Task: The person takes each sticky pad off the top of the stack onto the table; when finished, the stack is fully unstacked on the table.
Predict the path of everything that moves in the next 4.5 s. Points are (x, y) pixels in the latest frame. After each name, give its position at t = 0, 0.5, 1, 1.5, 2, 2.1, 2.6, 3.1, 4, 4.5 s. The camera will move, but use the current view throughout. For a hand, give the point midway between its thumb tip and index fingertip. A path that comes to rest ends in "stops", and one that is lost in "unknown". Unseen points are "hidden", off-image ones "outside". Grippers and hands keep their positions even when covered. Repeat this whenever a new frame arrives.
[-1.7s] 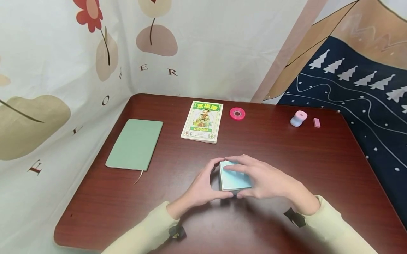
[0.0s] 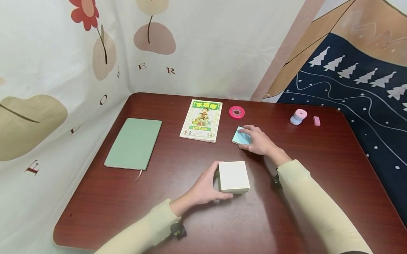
yellow sticky pad: (233, 176) (233, 176) (233, 176) (234, 174) (264, 139) (267, 137) (265, 141) stops
right hand: (234, 139) (228, 142) (220, 183) (221, 180) (252, 143) (256, 140) (256, 144) (256, 142) (222, 184) (223, 182)

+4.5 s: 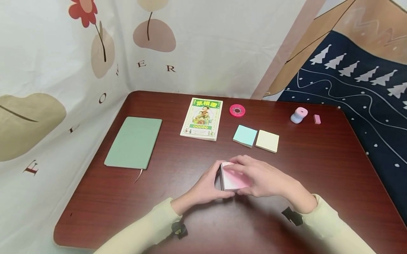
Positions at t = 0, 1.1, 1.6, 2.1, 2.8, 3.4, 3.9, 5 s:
pink sticky pad: (238, 176) (292, 143) stops
blue sticky pad: hidden (236, 176) (236, 176) (236, 176) (236, 176) (238, 176) (257, 124) (257, 119)
right hand: (225, 181) (284, 147) (283, 149) (264, 145) (224, 184) (226, 180) (247, 128) (248, 118)

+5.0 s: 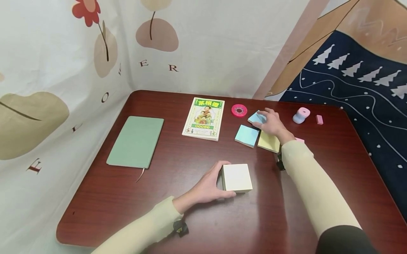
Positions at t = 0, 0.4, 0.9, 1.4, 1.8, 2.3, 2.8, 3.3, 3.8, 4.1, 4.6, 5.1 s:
yellow sticky pad: (237, 177) (237, 177) (237, 177) (238, 176) (256, 151) (283, 124) stops
pink sticky pad: hidden hidden hidden hidden (237, 178) (237, 178) (237, 178) (237, 178) (237, 178) (237, 178) (238, 178) (273, 165)
right hand: (250, 118) (240, 129) (225, 184) (227, 183) (246, 156) (274, 126) (272, 123) (271, 122) (232, 169) (226, 186) (226, 183) (261, 170)

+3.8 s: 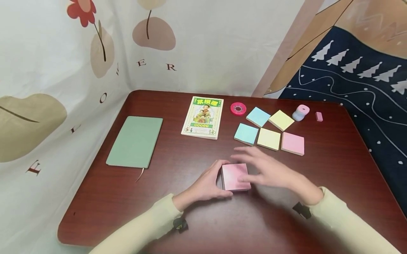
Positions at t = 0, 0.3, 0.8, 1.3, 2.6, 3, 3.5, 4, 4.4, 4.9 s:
pink sticky pad: (236, 176) (236, 176) (237, 177) (272, 164) (294, 166) stops
yellow sticky pad: hidden hidden hidden (236, 178) (236, 178) (236, 178) (236, 177) (255, 166) (266, 161) (265, 161)
right hand: (231, 168) (225, 185) (225, 182) (260, 169) (270, 170) (232, 182) (225, 184) (244, 173) (257, 165) (257, 165)

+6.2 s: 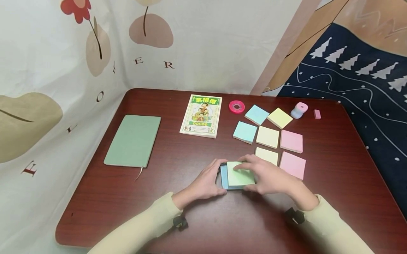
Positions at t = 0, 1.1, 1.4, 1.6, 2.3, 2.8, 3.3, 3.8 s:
green sticky pad: (240, 174) (232, 149) stops
blue sticky pad: (226, 179) (226, 179) (226, 179) (226, 179) (233, 177) (243, 174) (305, 138) (316, 138)
right hand: (234, 179) (225, 154) (225, 152) (228, 153) (223, 182) (235, 179) (293, 140) (309, 137)

